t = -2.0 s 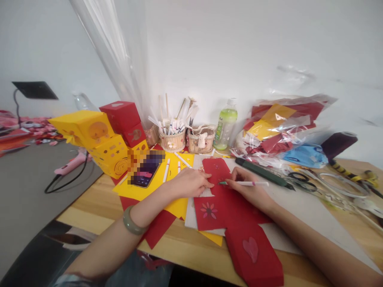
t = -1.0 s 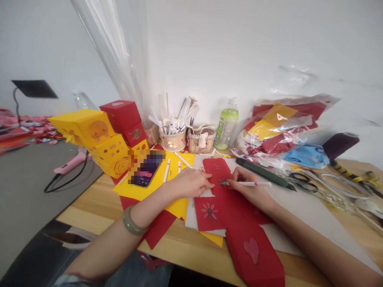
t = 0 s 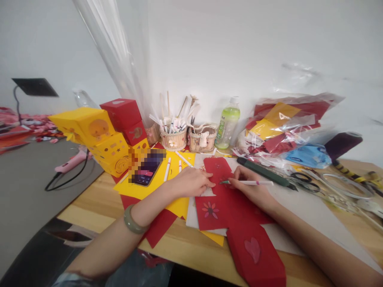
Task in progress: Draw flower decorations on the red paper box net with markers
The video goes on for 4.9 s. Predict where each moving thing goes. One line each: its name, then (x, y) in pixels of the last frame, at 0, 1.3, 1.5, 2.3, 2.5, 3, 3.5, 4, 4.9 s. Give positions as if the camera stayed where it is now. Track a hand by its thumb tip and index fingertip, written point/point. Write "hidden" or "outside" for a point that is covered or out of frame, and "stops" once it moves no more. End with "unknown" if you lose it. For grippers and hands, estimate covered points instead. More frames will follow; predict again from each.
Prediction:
white marker with green tip: (248, 183) (248, 183) (247, 183) (247, 183) (247, 183) (248, 183) (248, 182) (247, 184) (272, 170)
left hand: (205, 186)/(215, 188) (204, 186)/(216, 188) (205, 185)/(215, 188) (205, 185)/(216, 188) (205, 185)/(215, 188) (206, 186)/(215, 188) (205, 186)/(215, 188) (205, 186)/(215, 188) (202, 179)/(213, 180)
right hand: (229, 178)/(238, 183) (229, 179)/(239, 184) (229, 179)/(238, 184) (228, 179)/(238, 184) (228, 179)/(238, 184) (229, 179)/(239, 183) (229, 179)/(239, 183) (228, 179)/(238, 184) (254, 158)/(259, 172)

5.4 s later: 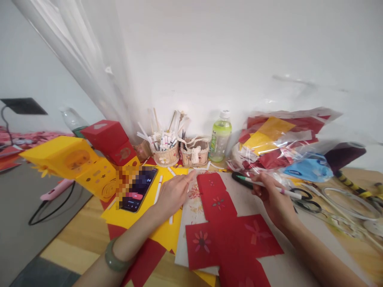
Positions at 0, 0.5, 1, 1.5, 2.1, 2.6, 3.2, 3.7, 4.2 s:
white marker with green tip: (274, 188) (262, 188) (245, 182) (235, 179) stops
left hand: (185, 183)/(195, 172) (190, 188)/(199, 185) (196, 199)/(203, 195) stops
right hand: (260, 173)/(254, 182) (246, 180)/(251, 186) (232, 178)/(239, 183) (220, 176)/(227, 181) stops

